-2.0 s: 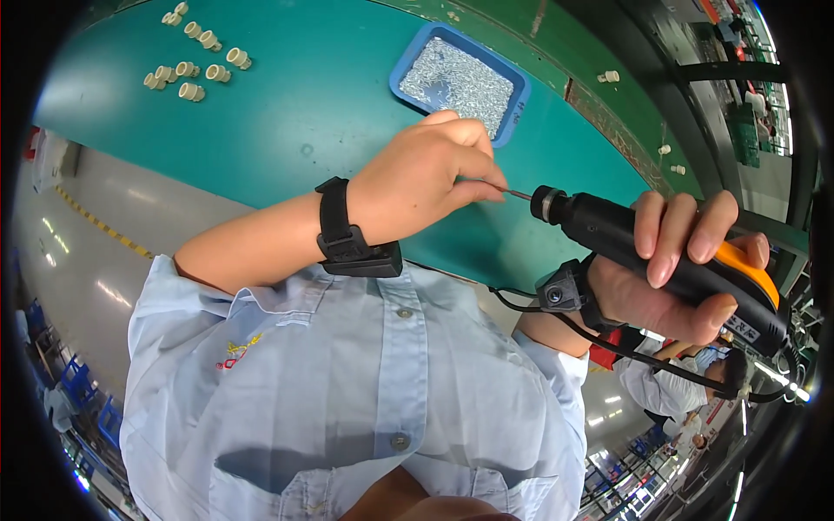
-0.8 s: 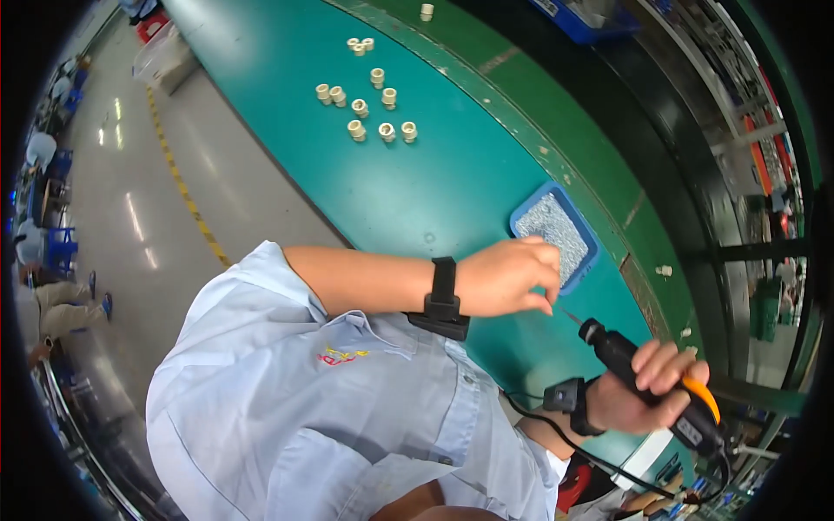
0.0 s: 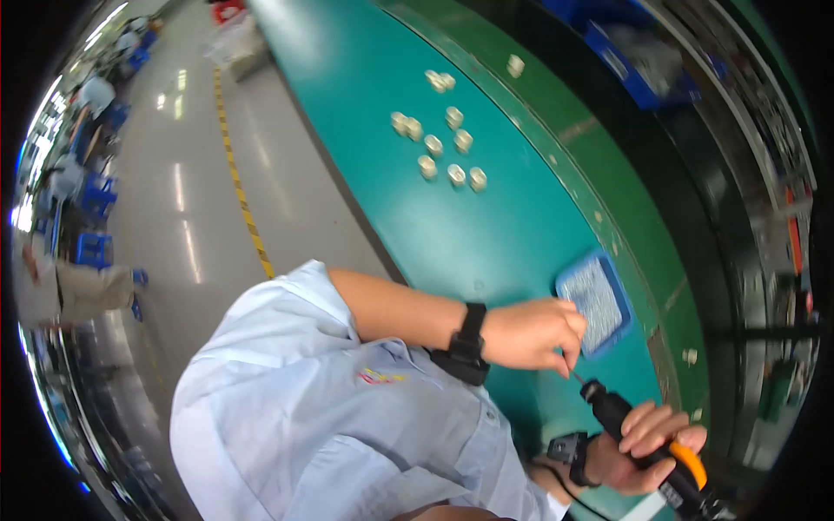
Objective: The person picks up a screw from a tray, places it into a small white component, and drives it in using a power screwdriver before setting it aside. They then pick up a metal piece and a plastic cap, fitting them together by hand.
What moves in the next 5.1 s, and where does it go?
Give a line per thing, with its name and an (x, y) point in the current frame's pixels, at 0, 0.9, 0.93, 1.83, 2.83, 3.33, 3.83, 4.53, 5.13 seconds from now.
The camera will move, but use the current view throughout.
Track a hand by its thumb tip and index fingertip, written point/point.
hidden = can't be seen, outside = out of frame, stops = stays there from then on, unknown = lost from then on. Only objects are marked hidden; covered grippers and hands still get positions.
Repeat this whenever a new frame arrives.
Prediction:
black and orange power screwdriver: (648, 445) (635, 385) (634, 381) (620, 349) (662, 415) (683, 439) (672, 441) (668, 434) (666, 424)
left hand: (562, 377)/(566, 369) (537, 340)/(550, 330) (538, 339)/(550, 331) (539, 341)/(551, 333) (578, 289)/(585, 286) (574, 316)/(582, 315) (570, 351)/(575, 349) (573, 362)/(575, 356) (564, 360)/(568, 353)
right hand: (670, 470)/(680, 435) (653, 416)/(662, 374) (652, 411)/(660, 369) (624, 354)/(628, 333) (657, 380)/(668, 380) (684, 402)/(694, 388) (681, 484)/(692, 435) (683, 488)/(700, 436) (690, 480)/(701, 430)

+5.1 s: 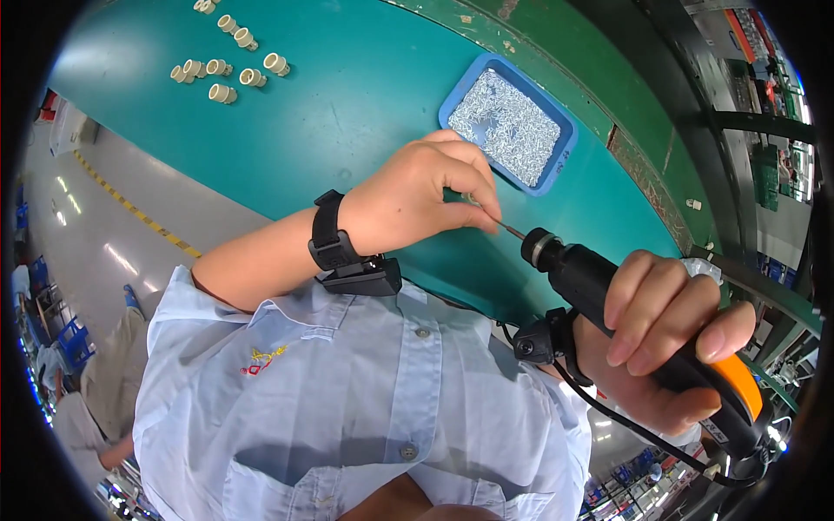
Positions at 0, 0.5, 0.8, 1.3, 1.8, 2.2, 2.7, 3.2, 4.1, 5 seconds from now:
black and orange power screwdriver: (652, 328) (644, 310) (634, 274) (608, 236) (591, 219) (612, 222) (656, 290) (657, 280) (609, 276) (659, 289)
small white plastic component: (470, 198) (476, 198) (479, 198) (477, 196) (478, 198) (476, 198) outside outside stops
left hand: (487, 228)/(488, 218) (486, 228)/(490, 212) (470, 212)/(477, 187) (468, 208)/(477, 188) (467, 211)/(477, 189) (468, 200)/(480, 184) outside (277, 76)/(276, 73) (471, 201)/(472, 192) (501, 132)/(506, 123)
right hand: (699, 428)/(711, 347) (695, 388)/(693, 296) (681, 335)/(671, 235) (633, 248)/(605, 190) (616, 242)/(592, 191) (641, 261)/(621, 204) (684, 307)/(678, 269) (681, 290)/(677, 250) (693, 293)/(677, 272) (686, 311)/(683, 262)

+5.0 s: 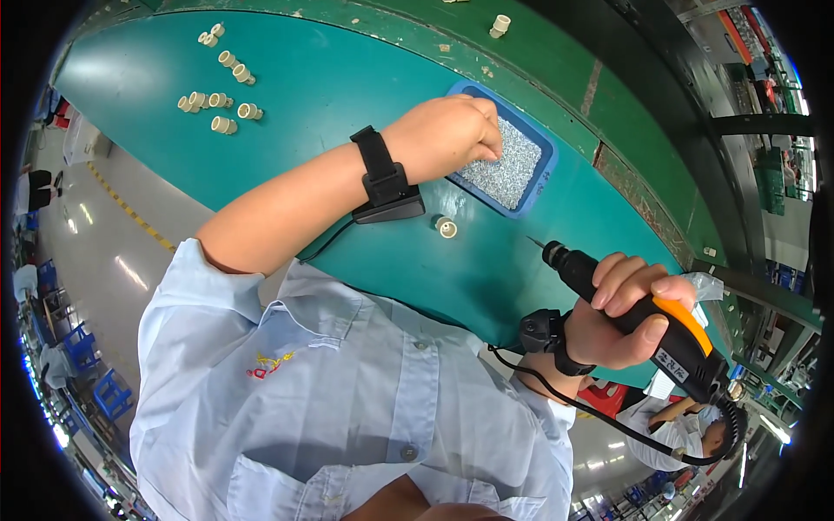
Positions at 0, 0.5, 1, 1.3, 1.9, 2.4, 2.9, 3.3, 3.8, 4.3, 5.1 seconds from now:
black and orange power screwdriver: (635, 313) (639, 314) (591, 329) (570, 306) (544, 264) (522, 246) (611, 319) (613, 301) (583, 272) (578, 303) (538, 273)
left hand: (487, 162)/(492, 153) (479, 183)/(490, 174) (457, 247)/(461, 234) (455, 243)/(462, 223) (447, 241)/(455, 220) (449, 242)/(454, 223) (467, 202)/(469, 178) (493, 150)/(490, 148) (494, 172)/(495, 166) (479, 242)/(478, 231) (440, 236)/(450, 217)
right hand: (663, 334)/(662, 284) (698, 381)/(696, 296) (654, 418)/(651, 327) (615, 378)/(614, 272) (574, 274)/(547, 209) (507, 240)/(509, 198) (651, 378)/(652, 299) (657, 315)/(641, 280) (680, 305)/(661, 250) (662, 350)/(648, 282) (584, 332)/(572, 235)

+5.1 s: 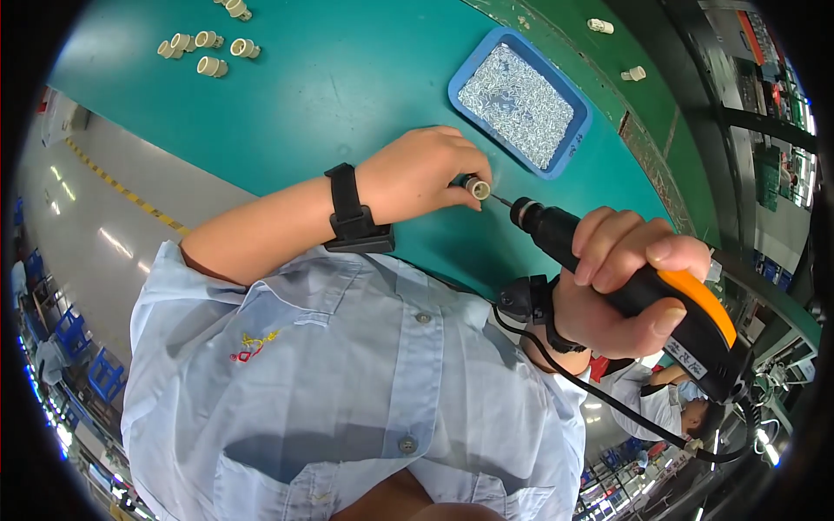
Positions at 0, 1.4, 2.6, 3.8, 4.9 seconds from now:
black and orange power screwdriver: (635, 287) (774, 183) (784, 144) (763, 225) (780, 135)
small white plastic component: (478, 189) outside hidden (623, 40) (623, 40)
left hand: (471, 203)/(485, 182) outside (534, 452)/(538, 445) (622, 439)/(627, 407) (469, 456)/(491, 449)
right hand: (676, 356)/(670, 250) (772, 167)/(769, 161) (761, 148)/(758, 151) (765, 191)/(764, 175) (753, 141)/(747, 152)

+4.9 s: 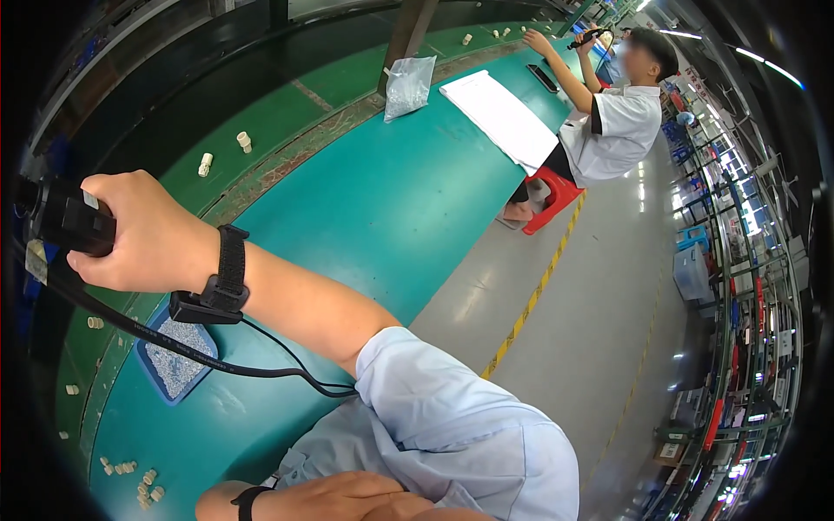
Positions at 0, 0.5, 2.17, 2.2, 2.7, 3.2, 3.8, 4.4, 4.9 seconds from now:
black and orange power screwdriver: (68, 219) (108, 196) (148, 250) (144, 257) (104, 252) (92, 274) (94, 268) (152, 352) (160, 418)
small white plastic component: (156, 494) hidden (168, 481) (166, 477) (194, 448) (241, 400) (237, 406) stops
left hand: outside/(417, 512) (423, 518)/(427, 513) (165, 473)/(152, 468) (165, 476)/(155, 470) (219, 418)/(215, 413) (246, 411)/(241, 397) (189, 372)/(181, 363) (182, 357)/(181, 362) (190, 379)/(187, 369)
right hand: (84, 264)/(102, 236) (86, 251)/(88, 233) (102, 238)/(103, 202) (102, 248)/(101, 212) (96, 306)/(95, 281) (96, 326)/(106, 292) (99, 323)/(101, 286) (124, 334)/(116, 313) (137, 426)/(123, 374)

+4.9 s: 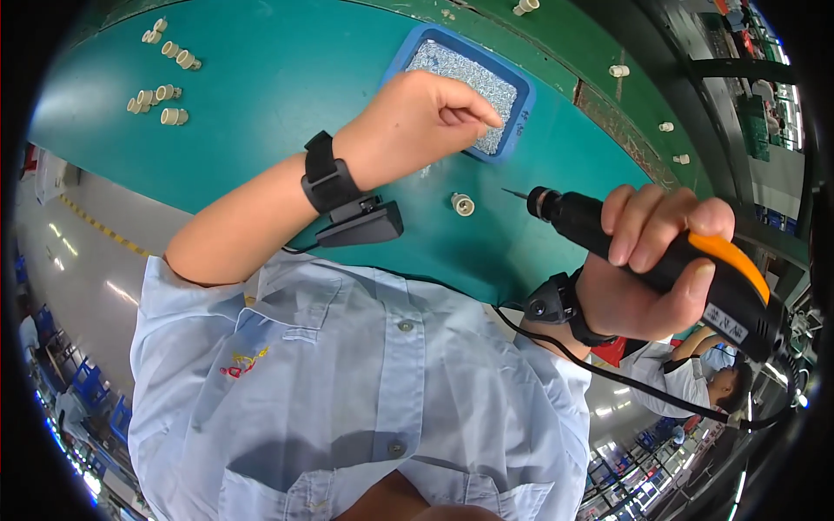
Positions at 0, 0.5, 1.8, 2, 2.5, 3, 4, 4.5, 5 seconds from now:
black and orange power screwdriver: (658, 258) (610, 324) (587, 262) (581, 258) (593, 268) (636, 286) (602, 310) (643, 318) (605, 267)
small white plastic component: (463, 204) (463, 204) (467, 205) (470, 208) (471, 207) (459, 237) (459, 237) (450, 208) (441, 181)
left hand: (481, 136)/(491, 128) (454, 224)/(455, 213) (465, 218)/(472, 201) (463, 218)/(476, 202) (462, 220)/(475, 205) (457, 118)/(458, 116) (467, 231)/(474, 225) (451, 253)/(459, 236) (443, 201)/(456, 181)
right hand: (709, 285)/(700, 207) (666, 409)/(669, 332) (608, 281)/(596, 209) (596, 275)/(584, 217) (636, 312)/(622, 248) (680, 302)/(669, 254) (664, 381)/(666, 310) (684, 333)/(679, 285) (675, 319)/(666, 237)

